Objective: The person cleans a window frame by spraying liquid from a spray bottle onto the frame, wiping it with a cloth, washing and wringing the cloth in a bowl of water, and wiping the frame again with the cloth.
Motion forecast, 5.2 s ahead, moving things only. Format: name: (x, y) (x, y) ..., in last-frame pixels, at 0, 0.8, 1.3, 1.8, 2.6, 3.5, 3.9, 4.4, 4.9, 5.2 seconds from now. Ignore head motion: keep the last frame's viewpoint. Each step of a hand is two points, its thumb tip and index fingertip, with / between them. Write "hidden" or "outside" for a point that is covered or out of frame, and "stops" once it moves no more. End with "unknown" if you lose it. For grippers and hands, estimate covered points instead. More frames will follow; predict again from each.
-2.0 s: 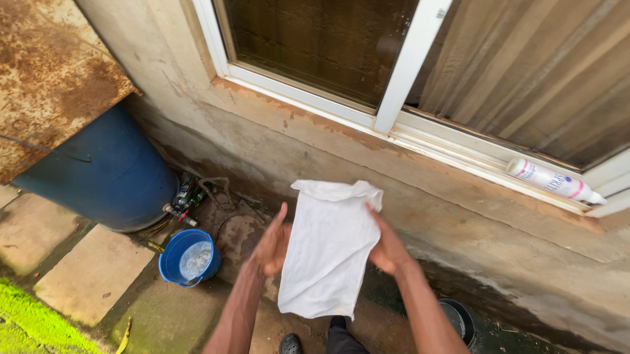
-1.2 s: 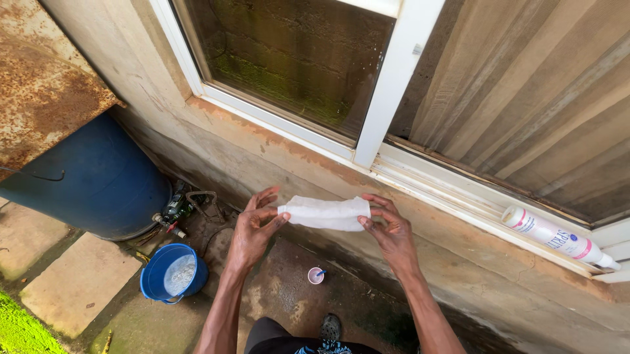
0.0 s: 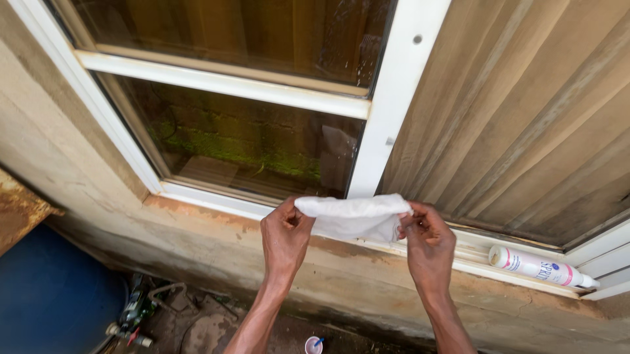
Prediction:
white cloth: (352, 215) (356, 175) (366, 142) (346, 220) (348, 233) (322, 209) (329, 197) (360, 232) (361, 227) (363, 232)
left hand: (313, 211)/(313, 207) (346, 180)/(344, 165) (356, 154)/(352, 132) (337, 225)/(334, 211) (340, 237)/(336, 228) (313, 208)/(314, 205) (320, 186)/(320, 185) (344, 236)/(340, 223) (350, 235)/(351, 225) (358, 242)/(359, 229)
right hand: (399, 216)/(398, 205) (373, 176)/(381, 166) (382, 145)/(398, 126) (358, 222)/(364, 211) (355, 236)/(360, 238) (336, 215)/(340, 205) (340, 206)/(341, 193) (383, 234)/(384, 228) (361, 236)/(362, 227) (366, 237)/(365, 231)

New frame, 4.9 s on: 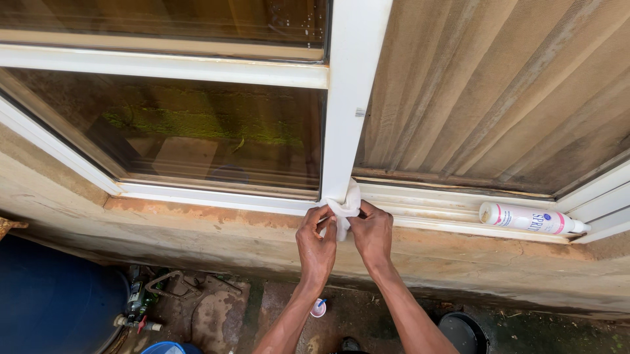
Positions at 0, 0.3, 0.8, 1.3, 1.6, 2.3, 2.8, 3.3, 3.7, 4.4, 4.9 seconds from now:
white cloth: (345, 206) (348, 211) (344, 205) (349, 202) (364, 150) (375, 96) (365, 93) (339, 58) (292, 53) (345, 47) (342, 132)
left hand: (333, 218)/(334, 206) (342, 224)/(342, 210) (340, 226)/(338, 216) (351, 219)/(345, 207) (357, 202)/(350, 186) (384, 178)/(353, 134) (369, 176)/(345, 140) (321, 138)/(299, 97) (272, 136)/(255, 93) (292, 188)/(293, 147) (285, 229)/(285, 199)
right hand: (346, 214)/(346, 204) (352, 214)/(351, 208) (353, 215)/(349, 200) (354, 212)/(348, 194) (366, 172)/(363, 149) (366, 132)/(366, 98) (359, 118)/(372, 69) (333, 107)/(297, 55) (264, 122)/(220, 58) (324, 76)/(297, 66) (342, 168)/(319, 149)

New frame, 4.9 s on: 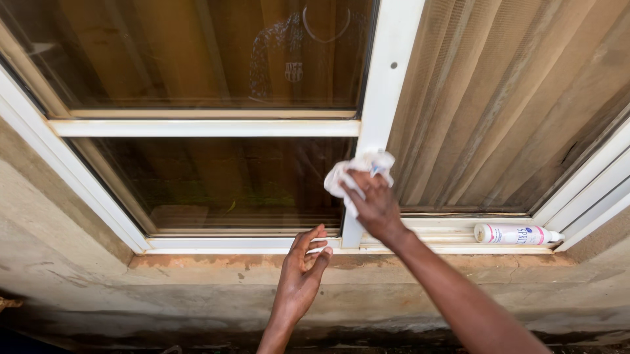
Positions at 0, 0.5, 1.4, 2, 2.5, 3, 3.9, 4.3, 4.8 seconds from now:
white cloth: (360, 172) (359, 243) (341, 249) (345, 261) (337, 253) (378, 245) (404, 274) (397, 268) (379, 221)
left hand: (331, 250)/(325, 227) (359, 282)/(343, 267) (322, 259)/(310, 248) (351, 277)/(346, 269) (342, 271)/(336, 267) (379, 273)/(361, 256) (410, 271)/(395, 261) (397, 260)/(389, 260) (390, 239)/(366, 227)
right hand: (362, 201)/(343, 186) (367, 261)/(349, 246) (333, 262)/(308, 248) (360, 274)/(340, 253) (355, 275)/(341, 251) (382, 241)/(375, 232) (409, 261)/(397, 269) (404, 283)/(393, 249) (382, 223)/(377, 206)

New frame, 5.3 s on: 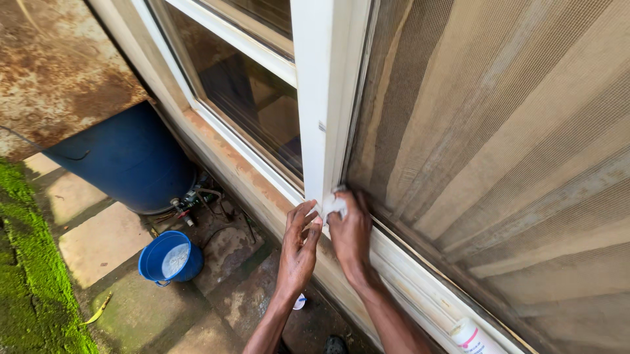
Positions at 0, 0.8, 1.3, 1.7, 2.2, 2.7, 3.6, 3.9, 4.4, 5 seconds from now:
white cloth: (335, 205) (350, 114) (339, 152) outside (343, 48) (341, 99) outside (299, 75) outside (282, 297)
left hand: (318, 219)/(313, 199) (327, 180)/(314, 145) (324, 171)/(313, 131) (303, 77)/(292, 37) (312, 88)/(297, 35) (290, 80)/(293, 43) (229, 88)/(262, 57) (228, 147)/(256, 124) (217, 202)/(251, 188) (265, 290)/(276, 259)
right hand: (334, 207)/(336, 188) (341, 142)/(350, 109) (325, 171)/(336, 144) outside (336, 69)/(349, 19) (326, 133)/(341, 84) outside (325, 131)/(279, 100) (357, 124)/(299, 73) (284, 307)/(281, 284)

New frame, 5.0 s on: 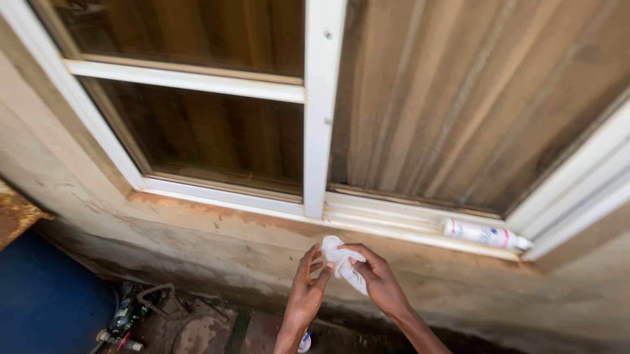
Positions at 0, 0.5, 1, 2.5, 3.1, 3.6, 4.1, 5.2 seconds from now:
white cloth: (344, 262) outside outside outside outside outside outside outside
left hand: (330, 264)/(319, 245) outside outside outside outside outside outside outside
right hand: (351, 264)/(337, 253) outside outside outside outside outside outside outside

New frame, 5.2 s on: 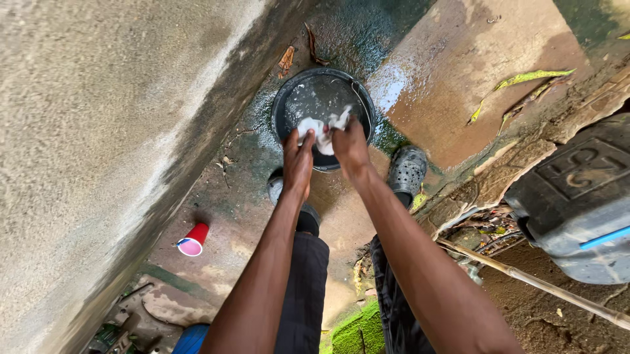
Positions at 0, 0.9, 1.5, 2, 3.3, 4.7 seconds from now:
white cloth: (322, 131) (308, 164) (307, 171) hidden hidden hidden
left hand: (309, 130)/(306, 128) (317, 161)/(315, 136) (324, 200)/(318, 154) (326, 218)/(321, 207) (346, 202)/(340, 192) unknown
right hand: (333, 134)/(338, 120) (324, 179)/(308, 139) (323, 175)/(319, 159) (342, 198)/(302, 181) (338, 185)/(340, 180) unknown

